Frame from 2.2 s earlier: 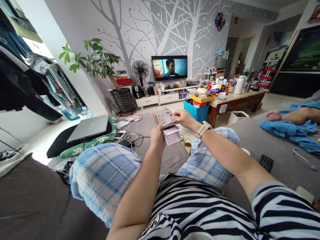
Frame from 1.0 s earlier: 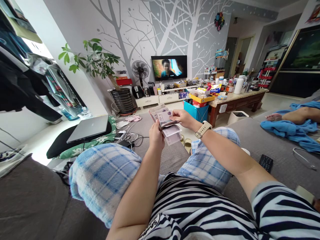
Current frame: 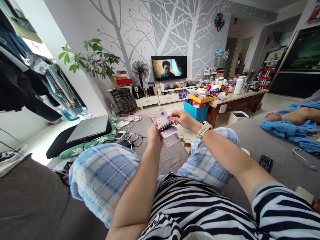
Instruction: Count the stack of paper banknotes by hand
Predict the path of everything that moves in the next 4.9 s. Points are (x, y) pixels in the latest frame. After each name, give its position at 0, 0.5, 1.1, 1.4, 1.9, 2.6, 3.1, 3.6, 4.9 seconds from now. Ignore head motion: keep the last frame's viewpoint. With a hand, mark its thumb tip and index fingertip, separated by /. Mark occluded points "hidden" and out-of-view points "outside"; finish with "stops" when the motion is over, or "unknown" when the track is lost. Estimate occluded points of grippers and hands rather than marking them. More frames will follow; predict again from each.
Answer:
stack of paper banknotes: (165, 125) (165, 125) (166, 126) (167, 126) (167, 126) (167, 126) (165, 126) (166, 121) (166, 118)
left hand: (160, 120)/(162, 119) (157, 121)/(159, 120) (163, 123)/(161, 121) (165, 124)/(162, 121) (160, 121)/(162, 120) (161, 122)/(162, 120) (159, 121)/(160, 120) (164, 122)/(165, 120) (162, 114)/(164, 113)
right hand: (168, 119)/(171, 121) (168, 118)/(173, 125) (169, 115)/(176, 121) (170, 117)/(174, 121) (169, 117)/(172, 120) (169, 117)/(172, 121) (168, 119)/(171, 127) (169, 130)/(170, 122) (166, 122)/(167, 117)

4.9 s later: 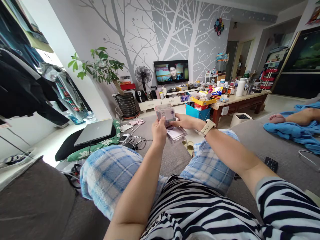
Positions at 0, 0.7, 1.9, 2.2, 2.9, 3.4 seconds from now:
stack of paper banknotes: (169, 121) (165, 108) (165, 112) stops
left hand: (165, 116)/(167, 116) (163, 104)/(161, 106) (160, 105)/(162, 108) unknown
right hand: (169, 124)/(170, 120) (166, 100)/(168, 102) (168, 105)/(173, 108) stops

